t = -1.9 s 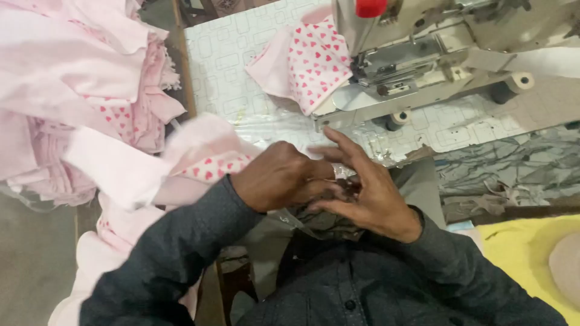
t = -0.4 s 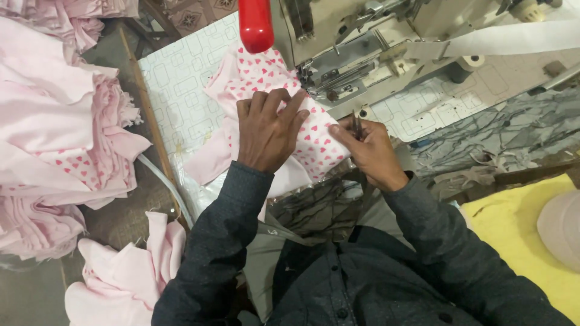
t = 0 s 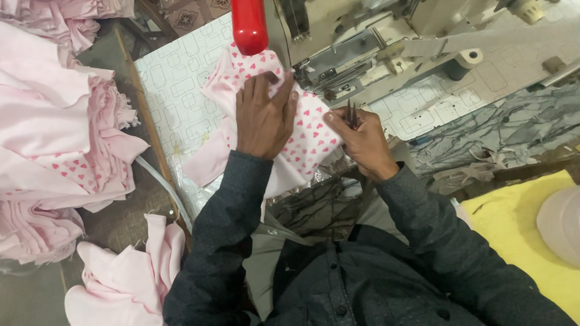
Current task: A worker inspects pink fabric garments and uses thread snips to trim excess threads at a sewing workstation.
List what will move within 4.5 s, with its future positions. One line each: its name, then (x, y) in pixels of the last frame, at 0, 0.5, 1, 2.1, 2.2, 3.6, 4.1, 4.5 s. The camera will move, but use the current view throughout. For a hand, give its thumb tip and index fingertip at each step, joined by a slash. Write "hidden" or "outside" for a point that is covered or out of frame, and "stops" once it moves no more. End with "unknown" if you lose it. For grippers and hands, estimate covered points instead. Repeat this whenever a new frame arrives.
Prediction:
red-handled thread snips: (351, 116) (318, 162) (316, 163) (351, 132) (353, 129) (242, 174) hidden hidden
pink heart-print garment: (237, 69) (237, 69) (237, 69) (233, 71) (229, 68) (127, 212) (133, 217) (136, 214)
pink heart-print garment: (290, 140) (274, 137) (271, 134) (276, 145) (276, 141) (271, 161) (272, 149) (268, 148)
left hand: (293, 94)/(291, 77) (302, 129)/(313, 99) (300, 145)/(313, 98) (230, 61)/(233, 59) (204, 61)/(201, 79) (214, 199)/(228, 195) (225, 205)/(237, 204) (231, 208)/(241, 205)
right hand: (327, 115)/(325, 119) (290, 163)/(294, 155) (291, 157)/(299, 153) (324, 140)/(333, 145) (327, 134)/(327, 134) (251, 174)/(239, 166) (261, 180)/(244, 182) (247, 194)/(250, 187)

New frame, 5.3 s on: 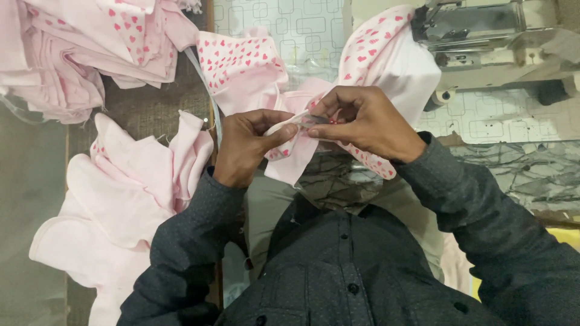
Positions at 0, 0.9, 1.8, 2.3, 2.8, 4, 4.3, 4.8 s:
red-handled thread snips: (317, 120) (341, 84) (166, 101) (138, 62) hidden (451, 105) (460, 107) (441, 136)
pink heart-print garment: (245, 80) (242, 80) (156, 133) (175, 167) outside (168, 179) stops
pink heart-print garment: (385, 77) (365, 84) (365, 84) (365, 84) (365, 84) (371, 88) (377, 99) (373, 114)
left hand: (298, 132)/(292, 115) (221, 58)/(204, 63) (130, 153)/(107, 178) (121, 202)/(106, 150) outside (331, 130)/(354, 116) (324, 148)/(331, 148) (275, 200)/(293, 191)
right hand: (308, 135)/(310, 111) (320, 98)/(322, 69) (158, 110)/(168, 109) (183, 103)/(169, 121) unknown

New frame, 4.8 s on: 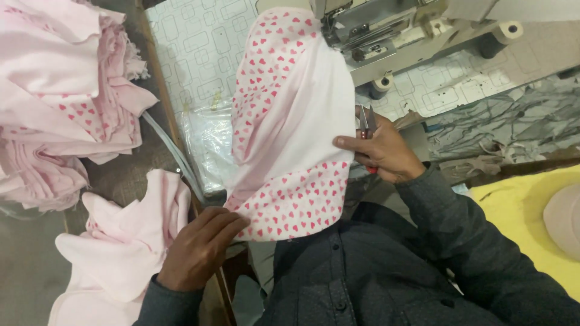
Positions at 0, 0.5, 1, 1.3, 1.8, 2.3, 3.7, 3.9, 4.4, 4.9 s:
red-handled thread snips: (366, 127) (378, 115) (382, 108) (362, 104) (354, 95) (384, 80) hidden hidden (345, 121) (402, 76)
pink heart-print garment: (295, 127) (304, 116) (285, 94) (284, 88) (286, 83) (298, 85) (290, 127) (282, 117) (296, 121) (339, 122)
left hand: (233, 230)/(247, 217) (247, 200)/(262, 191) (226, 172)/(250, 161) (234, 153)/(256, 146) (269, 164)/(283, 159) (349, 130)/(351, 129) (344, 201)/(343, 197) (335, 197)/(334, 193) (319, 74)/(332, 56) (327, 79)/(321, 63)
right hand: (336, 142)/(335, 115) (347, 129)/(350, 107) (350, 119)/(354, 102) (335, 98)/(338, 97) (331, 84)/(333, 94) (345, 78)/(354, 78) (320, 121)/(314, 125) (330, 109)/(325, 111) (316, 127)/(316, 128) (370, 88)/(365, 86)

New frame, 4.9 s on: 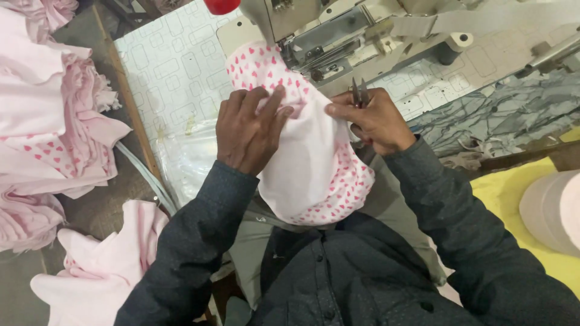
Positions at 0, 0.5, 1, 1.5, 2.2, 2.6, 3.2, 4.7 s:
red-handled thread snips: (359, 96) (346, 99) (326, 112) (358, 102) (305, 134) (332, 124) (343, 98) (292, 193)
pink heart-print garment: (304, 145) (277, 120) (278, 115) (264, 109) (248, 76) (253, 83) (251, 88) (223, 59)
left hand: (287, 105)/(280, 90) (248, 54)/(253, 33) (251, 122)/(281, 113) (265, 103)/(253, 88) (289, 116)/(298, 80) (291, 128)/(300, 81) (295, 115)/(286, 90) unknown
right hand: (330, 110)/(327, 108) (315, 106)/(318, 103) (312, 110)/(317, 100) (320, 109)/(323, 104) (279, 131)/(295, 141) (307, 124)/(309, 122) (310, 94)/(317, 94) (276, 195)/(266, 192)

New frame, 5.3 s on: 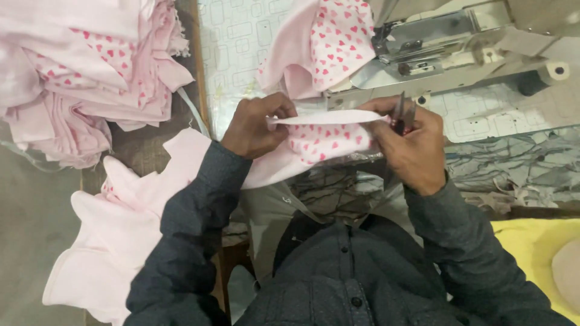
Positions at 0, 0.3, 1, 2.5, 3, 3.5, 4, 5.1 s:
red-handled thread snips: (401, 115) (384, 149) (437, 114) (384, 130) (426, 99) (429, 95) (383, 106) (291, 117)
pink heart-print garment: (317, 47) (317, 47) (317, 47) (317, 47) (317, 47) (288, 15) (256, 69) (245, 96)
pink heart-print garment: (304, 147) (339, 137) (398, 84) (392, 72) (390, 70) (364, 72) (341, 91) (315, 91)
left hand: (297, 132)/(295, 115) (302, 81)/(301, 84) (375, 72)/(380, 56) (360, 114)/(398, 65) (327, 28)/(345, 15) (282, 67)/(274, 67) (292, 104)/(282, 96) (280, 128)/(288, 129)
right hand: (359, 118)/(359, 108) (358, 151)/(365, 152) (410, 111)/(405, 114) (363, 122)/(361, 124) (397, 95)/(400, 94) (395, 90)/(412, 90) (374, 116)/(379, 88) (304, 118)/(295, 110)

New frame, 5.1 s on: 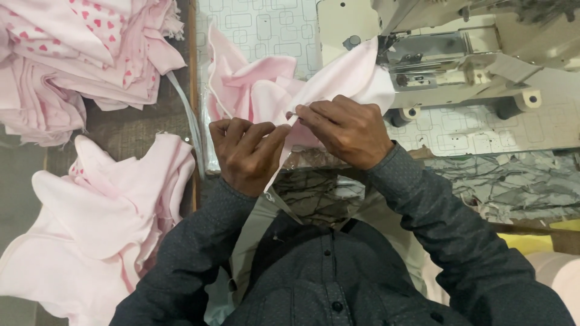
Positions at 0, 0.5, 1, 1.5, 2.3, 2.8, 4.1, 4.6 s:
red-handled thread snips: (292, 115) (302, 119) (294, 123) (273, 78) (164, 27) (25, 190) (406, 109) (414, 122)
pink heart-print garment: (246, 89) (234, 85) (232, 87) (220, 130) (177, 147) outside (134, 194) (134, 194)
pink heart-print garment: (344, 89) (335, 81) (334, 81) (262, 151) (262, 151) (262, 151) (354, 95) (412, 125)
left hand: (279, 125)/(288, 127) (271, 129)/(265, 115) (277, 135)/(273, 120) (227, 192)/(226, 193) (156, 198)/(157, 186) outside (302, 135)/(299, 140) (275, 231)/(279, 226)
right hand: (305, 118)/(296, 109) (295, 133)/(300, 111) (281, 137)/(284, 117) (251, 90)/(257, 90) (170, 54)/(154, 54) outside (377, 107)/(383, 106) (379, 127)/(388, 116)

